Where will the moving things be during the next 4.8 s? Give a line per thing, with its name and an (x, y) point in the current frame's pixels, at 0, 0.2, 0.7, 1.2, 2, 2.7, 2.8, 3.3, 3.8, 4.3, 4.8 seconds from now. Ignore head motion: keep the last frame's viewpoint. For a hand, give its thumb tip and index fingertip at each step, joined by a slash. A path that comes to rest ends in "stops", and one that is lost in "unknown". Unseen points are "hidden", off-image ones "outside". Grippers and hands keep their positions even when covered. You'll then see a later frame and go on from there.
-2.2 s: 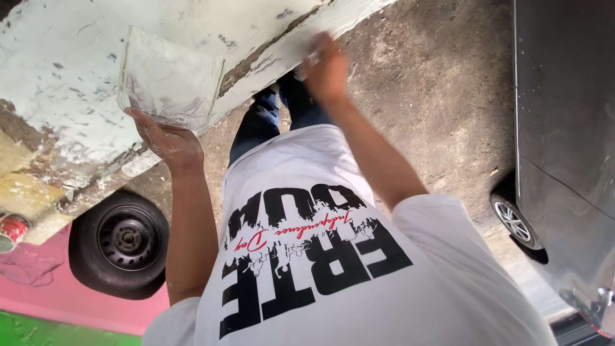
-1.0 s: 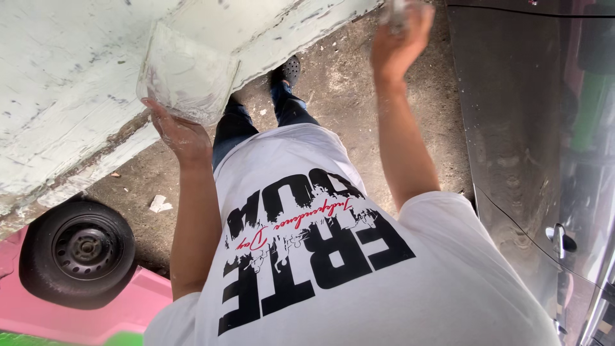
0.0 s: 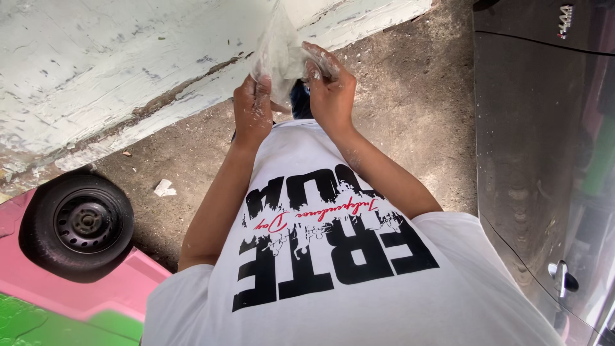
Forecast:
square clear plastic lid smeared with filler: (278, 53) (279, 55) (266, 60) (261, 58) (250, 55) (246, 57) (249, 53) (244, 50) (243, 52) (225, 51) (227, 51)
small flat filler spreader: (315, 60) (327, 57) (282, 61) (279, 87) (273, 84) (373, 34) (372, 43) (320, 61) (340, 36) (343, 35) (311, 46)
left hand: (265, 75)/(276, 74) (252, 69)/(269, 76) (237, 62)/(259, 63) (226, 65)/(248, 54) (223, 71)/(249, 58) (218, 68)/(244, 64) (216, 66)/(236, 57) (207, 60)/(223, 43) (205, 65)/(219, 44) (187, 72)/(191, 53) (186, 68)/(189, 50)
right hand: (309, 68)/(307, 51) (316, 60)/(312, 46) (306, 78)/(275, 69) (293, 79)/(271, 83) (287, 86)/(268, 87) (371, 43)/(369, 30) (369, 56)/(362, 35) (320, 68)/(314, 55) (345, 41)/(331, 24) (341, 39)/(335, 35) (321, 53)/(306, 38)

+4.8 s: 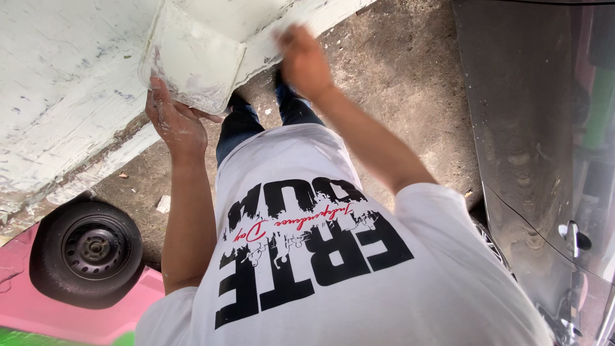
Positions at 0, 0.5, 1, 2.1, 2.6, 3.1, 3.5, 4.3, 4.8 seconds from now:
square clear plastic lid smeared with filler: (194, 58) (189, 58) (202, 49) (163, 110) (93, 197) (83, 215) (65, 231) (67, 221) (61, 215)
small flat filler spreader: (283, 38) (377, 11) (338, 20) (242, 61) (105, 216) (75, 258) (65, 265) (70, 260) (90, 210)
left hand: (153, 82)/(155, 63) (147, 78)/(160, 57) (156, 70)/(167, 50) (123, 139)/(140, 112) (50, 211)/(82, 191) (45, 226)/(51, 200) (5, 253)/(42, 213) (6, 242)/(45, 211) (29, 226)/(67, 216)
right hand: (295, 44)/(277, 31) (387, 19)/(384, 20) (335, 42)/(323, 23) (253, 61)/(242, 55) (125, 204)/(89, 220) (78, 241)/(56, 261) (66, 246)/(45, 269) (61, 247)/(65, 264) (97, 211)/(75, 209)

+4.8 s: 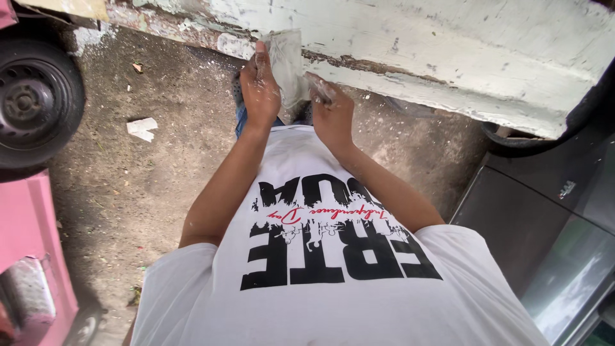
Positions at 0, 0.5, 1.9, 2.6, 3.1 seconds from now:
square clear plastic lid smeared with filler: (285, 67) (225, 32) (153, 17) (147, 17) (147, 21)
small flat filler spreader: (315, 86) (263, 58) (276, 62) (250, 65) (283, 68)
left hand: (261, 48)/(274, 71) (208, 28)/(218, 17) (107, 12)/outside (102, 23)/outside outside/(100, 3)
right hand: (315, 93)/(309, 75) (258, 60)/(260, 54) (277, 75)/(272, 60) (252, 78)/(248, 70) (285, 83)/(281, 67)

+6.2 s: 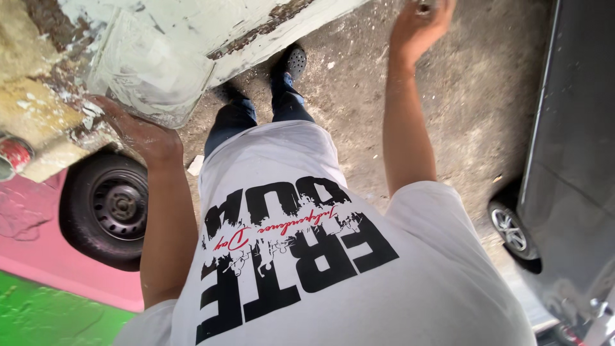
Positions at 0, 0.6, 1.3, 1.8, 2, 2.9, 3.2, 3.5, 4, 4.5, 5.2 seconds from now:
square clear plastic lid smeared with filler: (151, 69) (110, 101) (108, 140) (94, 131) (87, 128) (111, 123) (73, 130) (78, 127) (85, 131) (84, 131) (80, 122)
small flat filler spreader: (423, 6) (198, 85) (111, 126) (101, 139) (102, 159) (133, 148) (231, 84) (209, 89) (226, 74) (226, 68) (174, 111)
left hand: (103, 108)/(99, 88) (67, 129)/(87, 105) (59, 145)/(101, 133) (42, 134)/(87, 124) (35, 135)/(83, 119) (67, 126)/(98, 112) (30, 141)/(70, 126) (29, 141)/(74, 127) (32, 144)/(76, 128) (28, 144)/(69, 128) (21, 140)/(57, 123)
right hand: outside (210, 89)/(202, 89) (127, 125)/(96, 130) (123, 136)/(89, 148) (126, 155)/(96, 166) (142, 138)/(131, 135) (240, 93)/(238, 86) (216, 96)/(205, 94) (234, 85)/(220, 76) (231, 84)/(217, 75) (188, 125)/(165, 117)

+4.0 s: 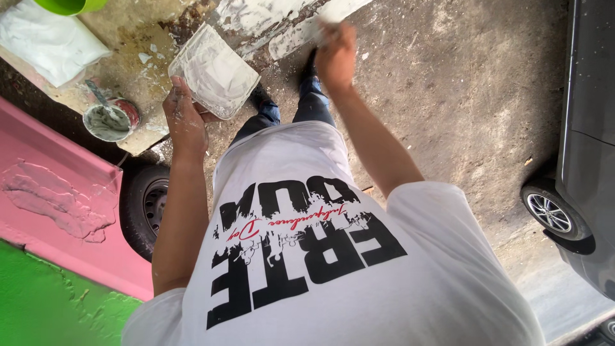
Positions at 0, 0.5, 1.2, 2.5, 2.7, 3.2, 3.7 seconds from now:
square clear plastic lid smeared with filler: (214, 72) (210, 74) (203, 69) (202, 76) (202, 76) (193, 83) (218, 75)
small flat filler spreader: (324, 26) (330, 14) (277, 64) (289, 47) (286, 48) (305, 64) (295, 39)
left hand: (174, 79)/(200, 73) (168, 82)/(192, 76) (158, 80)/(179, 73) (156, 89)/(177, 81) (156, 91)/(181, 82) (146, 98)/(169, 88) (169, 86)/(194, 83)
right hand: (330, 37)/(318, 28) (331, 33)/(321, 22) (287, 80)/(270, 69) (293, 75)/(283, 56) (294, 81)/(284, 60) (317, 73)/(302, 65) (295, 63)/(285, 53)

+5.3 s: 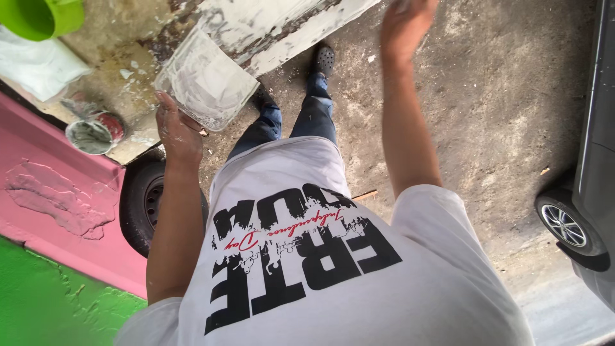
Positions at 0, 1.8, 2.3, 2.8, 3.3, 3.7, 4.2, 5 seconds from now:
square clear plastic lid smeared with filler: (206, 80) (286, 10) (245, 61) (165, 118) (157, 119) (143, 132) stops
small flat filler spreader: hidden outside outside (237, 70) (187, 83) (173, 84) hidden hidden
red can of body filler: (94, 134) (94, 134) (94, 134) (94, 134) (94, 134) (94, 134) (81, 148) (29, 150)
blue-handled putty knife: (76, 111) (76, 111) (76, 111) (76, 111) (76, 111) (76, 111) (86, 125) (40, 160)
left hand: (161, 94)/(178, 81) (234, 40)/(235, 21) (214, 92)/(223, 73) (175, 146)/(170, 135) (178, 143)/(182, 139) (126, 148)/(82, 154) (106, 150)/(42, 150) (78, 152)/outside

